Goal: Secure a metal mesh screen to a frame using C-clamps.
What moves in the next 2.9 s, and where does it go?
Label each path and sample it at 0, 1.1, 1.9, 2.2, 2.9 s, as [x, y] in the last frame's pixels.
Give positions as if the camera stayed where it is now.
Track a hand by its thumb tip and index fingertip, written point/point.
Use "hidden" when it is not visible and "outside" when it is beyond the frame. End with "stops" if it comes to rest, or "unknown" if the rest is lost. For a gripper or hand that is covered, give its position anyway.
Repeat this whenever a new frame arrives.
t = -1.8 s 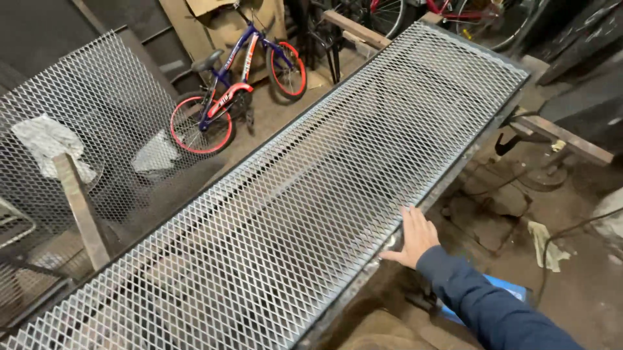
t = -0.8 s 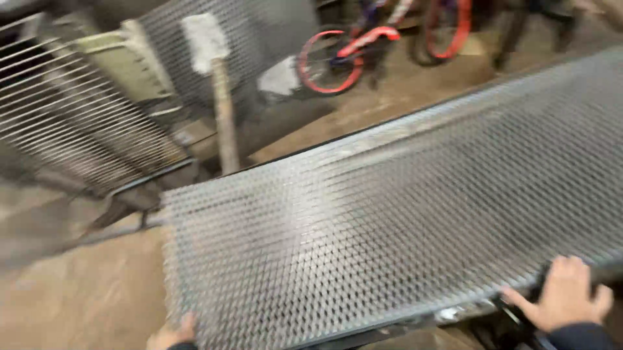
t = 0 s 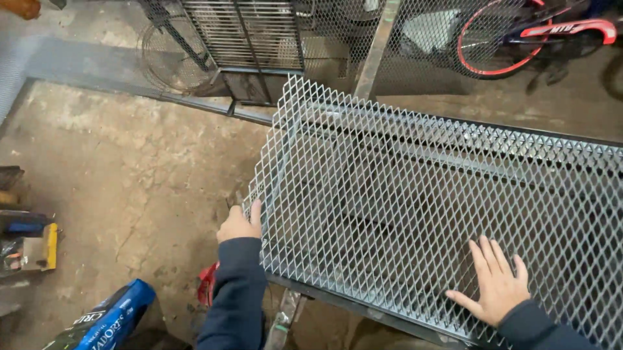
expanded metal mesh sheet: [496, 228] [505, 227] [485, 226] [481, 223] [482, 220]
left hand: [261, 195]/[246, 207] [262, 201]/[250, 218] [277, 208]/[260, 211] [281, 211]/[261, 218] [283, 214]/[267, 214]
right hand: [451, 292]/[474, 239] [430, 287]/[455, 238] [462, 275]/[492, 232] [464, 269]/[494, 229] [336, 174]/[347, 126]

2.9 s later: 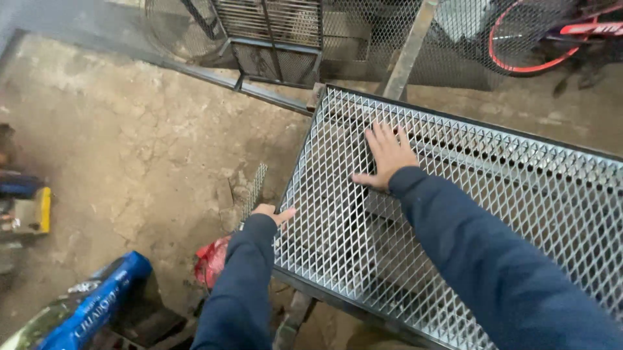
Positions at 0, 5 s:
expanded metal mesh sheet: [506, 243] [517, 233]
left hand: [295, 212]/[277, 210] [498, 280]/[448, 243]

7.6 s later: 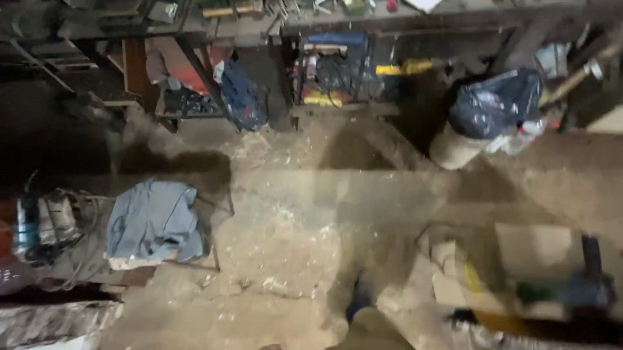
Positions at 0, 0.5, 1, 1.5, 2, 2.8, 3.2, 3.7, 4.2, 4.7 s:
gray-green C-clamp: hidden [238, 25] [238, 25] [224, 38] [198, 55] [172, 77] [165, 103] [166, 112] [186, 105] [195, 104]
dark steel C-clamp: hidden [237, 33] [237, 33] [224, 43] [204, 57] [166, 71] [159, 98] [160, 109] [182, 99] [193, 96]

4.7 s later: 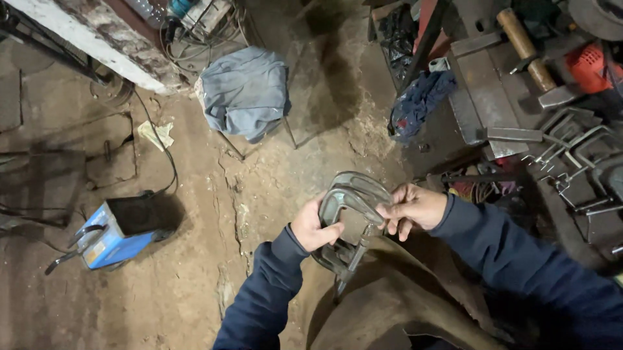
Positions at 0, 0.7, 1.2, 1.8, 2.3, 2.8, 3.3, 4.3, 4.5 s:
gray-green C-clamp: [346, 231] [355, 227] [362, 219] [344, 204] [323, 192] [326, 196] [336, 217] [326, 223] [321, 241]
dark steel C-clamp: [357, 216] [369, 213] [379, 211] [354, 190] [338, 180] [341, 188] [349, 210] [341, 209] [333, 225]
left hand: [341, 228]/[346, 202] [349, 224]/[352, 207] [359, 214]/[365, 198] [338, 195]/[350, 180] [320, 191]/[328, 175] [323, 193]/[335, 181] [332, 210]/[337, 204] [326, 235]/[325, 224] [322, 250]/[317, 239]
right hand: [383, 211]/[383, 225] [382, 221]/[369, 227] [382, 217]/[370, 229] [371, 190]/[360, 182] [357, 189]/[352, 182] [365, 204]/[360, 195] [371, 219]/[366, 208] [347, 213]/[337, 210] [338, 226]/[332, 228]

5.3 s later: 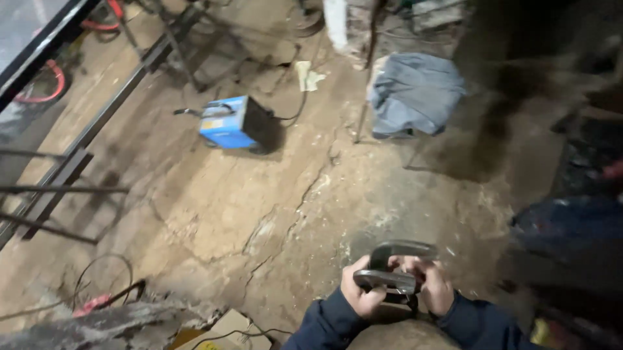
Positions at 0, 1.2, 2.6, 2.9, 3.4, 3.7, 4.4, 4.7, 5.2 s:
gray-green C-clamp: [383, 287] [15, 261] outside outside stops
dark steel C-clamp: [401, 267] [207, 198] [28, 83] outside outside [13, 97] [3, 82] [10, 84] [22, 96]
left hand: [382, 286]/[390, 267] [141, 263]/[151, 266] [32, 139]/[21, 137] outside outside outside/[6, 100] outside/[2, 86] outside/[2, 86] outside/[10, 88]
right hand: [419, 260]/[413, 270] [213, 186]/[220, 194] [30, 77]/[39, 88] [2, 70]/[7, 83] [0, 89]/[1, 89] [21, 100]/[28, 98] [13, 86]/[7, 82] [25, 90]/[25, 86] [37, 100]/[46, 100]

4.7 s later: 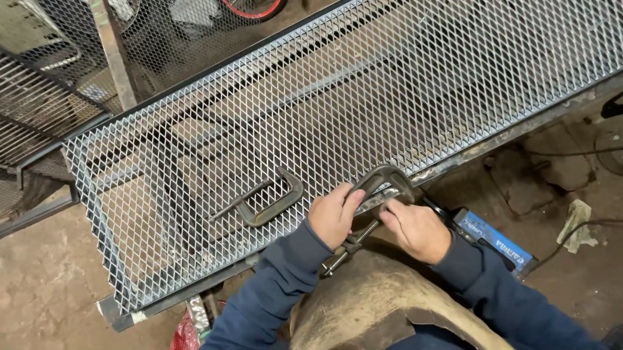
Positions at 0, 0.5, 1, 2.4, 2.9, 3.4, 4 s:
dark steel C-clamp: [370, 206] [367, 215] [373, 216] [278, 179] [282, 183] stops
left hand: [361, 193]/[357, 202] [359, 202]/[358, 200] [361, 218]/[360, 211] [210, 183]/[259, 205] [210, 190]/[259, 215] stops
right hand: [384, 218]/[385, 211] [375, 220]/[384, 222] [378, 200]/[362, 206] [380, 250]/[360, 201] [370, 264]/[349, 213] [387, 246]/[363, 204] [371, 239]/[362, 217]

